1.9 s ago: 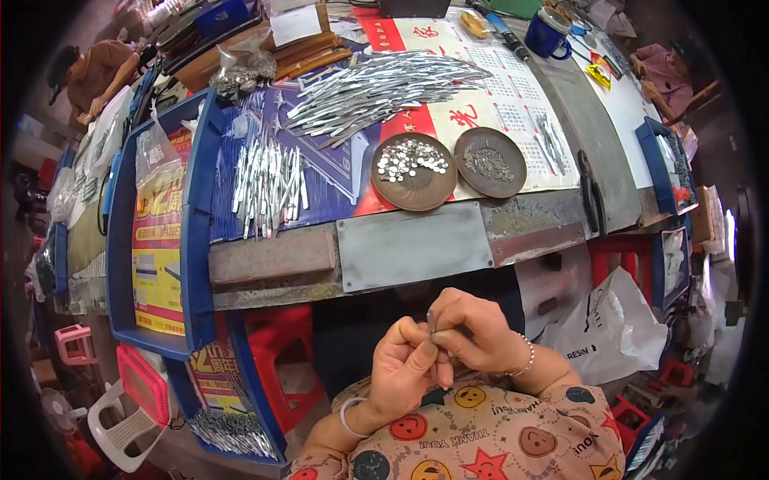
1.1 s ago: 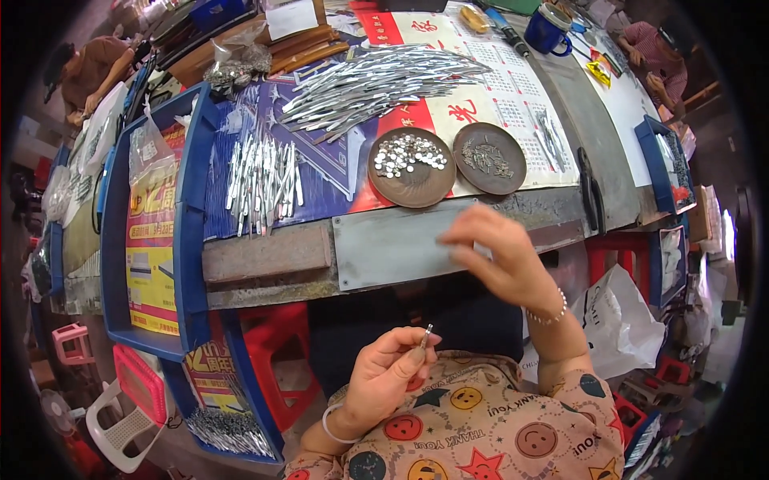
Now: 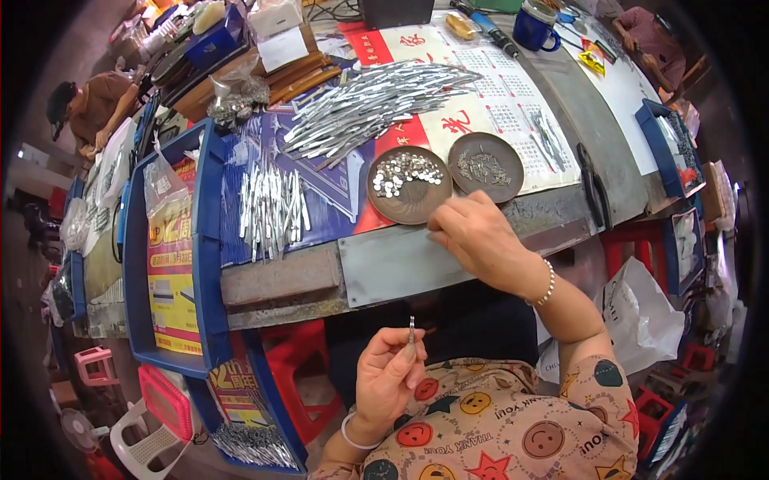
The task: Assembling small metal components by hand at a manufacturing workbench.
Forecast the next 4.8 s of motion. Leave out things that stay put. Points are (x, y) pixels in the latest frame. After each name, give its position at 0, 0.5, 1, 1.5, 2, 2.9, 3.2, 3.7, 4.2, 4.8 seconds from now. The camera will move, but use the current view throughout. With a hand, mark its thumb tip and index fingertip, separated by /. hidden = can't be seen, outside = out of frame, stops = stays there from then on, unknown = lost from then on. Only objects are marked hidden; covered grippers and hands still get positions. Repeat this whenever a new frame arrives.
slim silver metal clip: (411, 331) (431, 318) (427, 321) (418, 332) (436, 336) (432, 344) (437, 343) (424, 330) (424, 330) (452, 342)
left hand: (407, 348)/(416, 333) (426, 337)/(429, 316) (427, 340)/(427, 325) (421, 351)/(423, 336) (435, 350)/(440, 343) (432, 356)/(421, 351) (433, 361)/(424, 358) (425, 359)/(417, 340) (423, 357)/(414, 340) (441, 364)/(445, 351)
right hand: (443, 239)/(443, 233) (443, 336)/(445, 328) (435, 335)/(440, 329) (430, 341)/(434, 333) (428, 349)/(439, 345) (425, 353)/(438, 354) (429, 365)/(450, 322) (413, 343)/(427, 341) (414, 341)/(428, 339) (466, 320)/(460, 342)

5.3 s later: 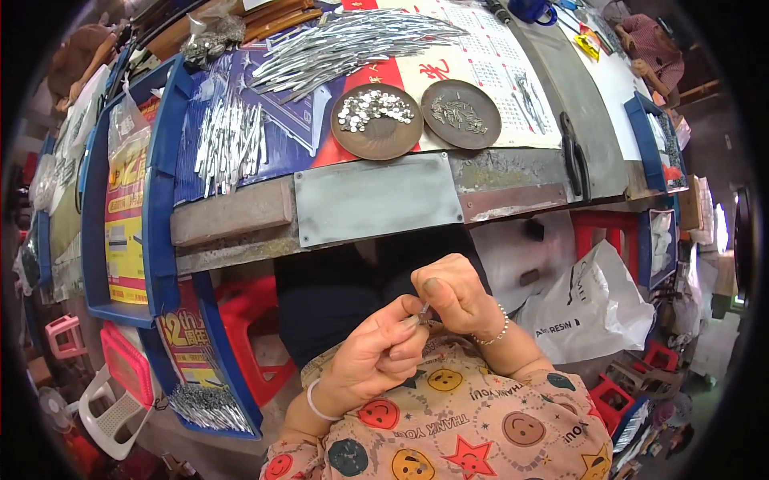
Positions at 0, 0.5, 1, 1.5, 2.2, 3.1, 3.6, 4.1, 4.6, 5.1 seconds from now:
slim silver metal clip: (424, 311) (435, 326) (400, 307) (385, 271) (309, 212) hidden hidden hidden hidden hidden
left hand: (409, 318)/(422, 308) (417, 332)/(432, 322) (395, 335)/(386, 308) (371, 296)/(382, 278) (303, 222)/(304, 213) unknown
right hand: (430, 280)/(444, 298) (433, 302)/(439, 319) (396, 319)/(407, 310) (404, 249)/(403, 288) (421, 214)/(427, 227) (413, 218)/(421, 229) (402, 225)/(415, 228) (401, 236)/(416, 236) (380, 86)/(374, 80) (364, 77)/(361, 77)

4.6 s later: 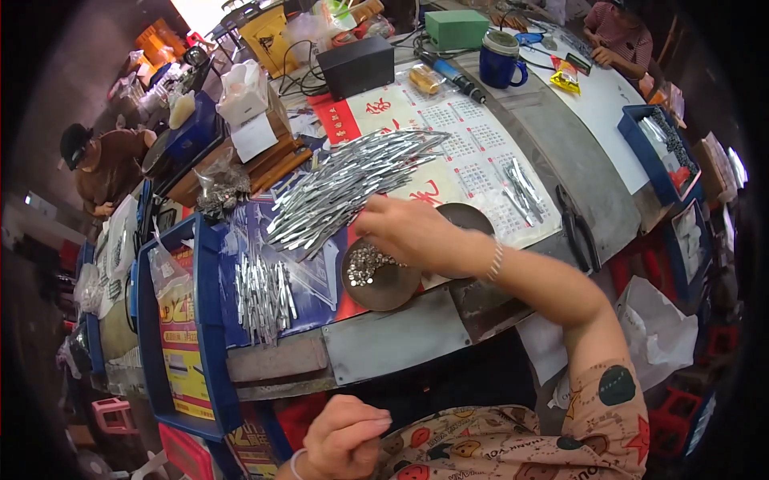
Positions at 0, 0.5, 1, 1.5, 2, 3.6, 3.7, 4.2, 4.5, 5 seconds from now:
slim silver metal strip: hidden hidden hidden hidden hidden (519, 307) (521, 318) (440, 386) (422, 410) (415, 416)
slim silver metal clip: hidden hidden hidden hidden hidden (505, 204) (469, 277) (390, 406) (411, 416) (412, 421)
left hand: (382, 428)/(386, 422) (357, 422)/(365, 417) (374, 423)/(383, 418) (418, 414)/(430, 407) (394, 415)/(403, 408) (498, 206)/(490, 200) (463, 276)/(454, 265) (394, 415)/(412, 405) (409, 423)/(413, 410) (409, 427)/(407, 417)
right hand: (376, 241)/(370, 235) (365, 218)/(363, 216) (403, 198)/(405, 192) (399, 196)/(393, 196) (388, 205)/(385, 203) (516, 312)/(518, 300) (521, 316)/(523, 304) (445, 389)/(443, 375) (424, 415)/(424, 403) (415, 420)/(415, 412)

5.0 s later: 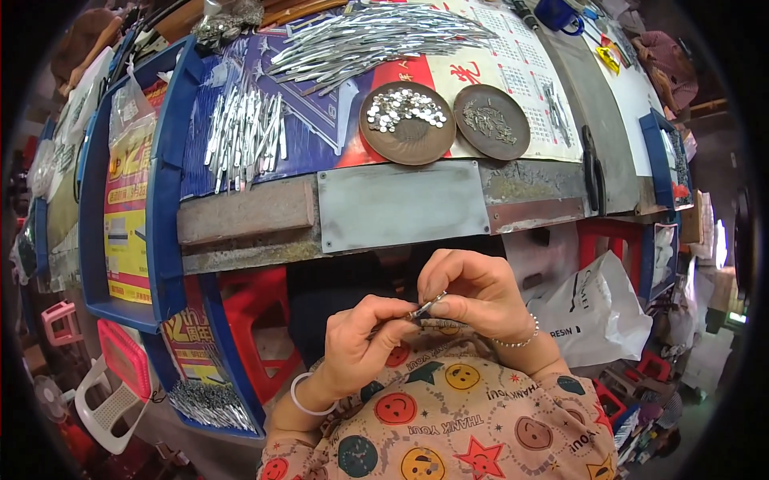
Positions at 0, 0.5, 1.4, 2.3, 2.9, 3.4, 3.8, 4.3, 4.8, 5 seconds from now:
slim silver metal clip: (413, 314) (430, 320) (430, 321) (333, 260) (342, 270) (350, 280) (376, 285) (380, 293) (401, 304) (410, 309)
left hand: (408, 322)/(407, 308) (422, 321)/(418, 306) (425, 330)/(425, 315) (334, 265)/(334, 261) (333, 261)/(330, 259) (351, 299)/(350, 283) (381, 311)/(370, 289) (383, 323)/(367, 303) (383, 316)/(395, 305) (396, 317)/(417, 314)
right hand: (433, 309)/(433, 297) (442, 310)/(445, 302) (441, 307)/(449, 319) (389, 298)/(394, 301) (376, 332)/(382, 321) (383, 308)/(383, 298) (377, 304)/(384, 293) (375, 301)/(390, 300) (414, 280)/(417, 302) (412, 282)/(419, 300)

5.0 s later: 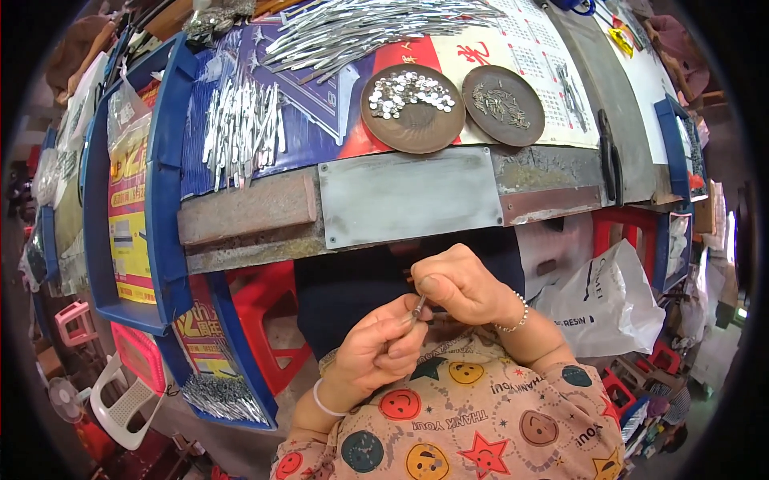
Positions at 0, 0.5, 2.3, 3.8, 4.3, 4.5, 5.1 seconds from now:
slim silver metal clip: (418, 308) (341, 203) hidden hidden hidden hidden hidden
slim silver metal clip: hidden hidden hidden (443, 302) (447, 298) (448, 290) (428, 264)
left hand: (404, 316)/(425, 313) (334, 215)/(335, 204) (328, 79)/(321, 73) (428, 313)/(438, 299) (435, 308)/(443, 295) (436, 301)/(448, 292) (414, 277)/(431, 277)
right hand: (420, 282)/(428, 298) (470, 241)/(469, 243) unknown

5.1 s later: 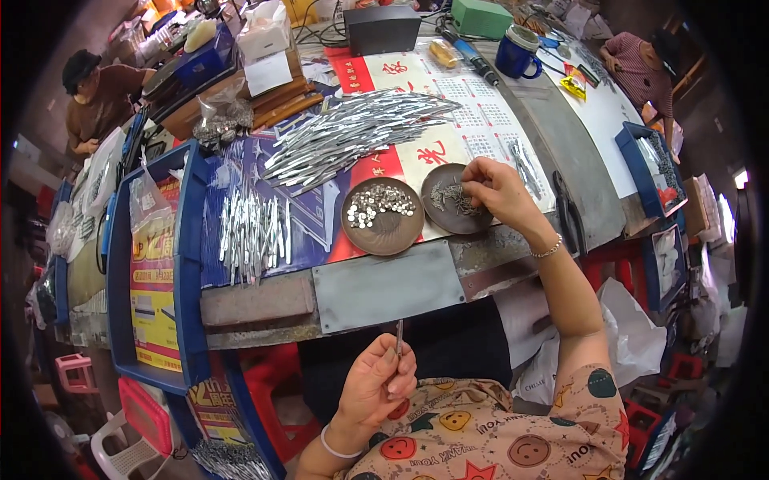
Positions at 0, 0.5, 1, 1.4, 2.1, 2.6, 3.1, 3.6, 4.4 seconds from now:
slim silver metal clip: (399, 338) (407, 335) (405, 329) (403, 329) (408, 347) (428, 374) (419, 363) (410, 357) (409, 363)
tiny metal spring: (463, 182) (460, 190) (410, 330) hidden hidden hidden hidden hidden hidden
left hand: (389, 349)/(402, 348) (398, 348)/(409, 349) (394, 342)/(406, 343) (396, 342)/(403, 347) (406, 366)/(407, 371) (421, 388)/(421, 388) (412, 378)/(415, 381) (405, 373)/(408, 377) (403, 375)/(413, 365)
right hand: (467, 186)/(467, 183) (467, 189)/(464, 189) (414, 328)/(419, 325) (407, 335)/(416, 331) (410, 362)/(417, 353) (423, 385)/(425, 372) (417, 381)/(418, 372) (414, 365)/(416, 362) (411, 361)/(403, 355)

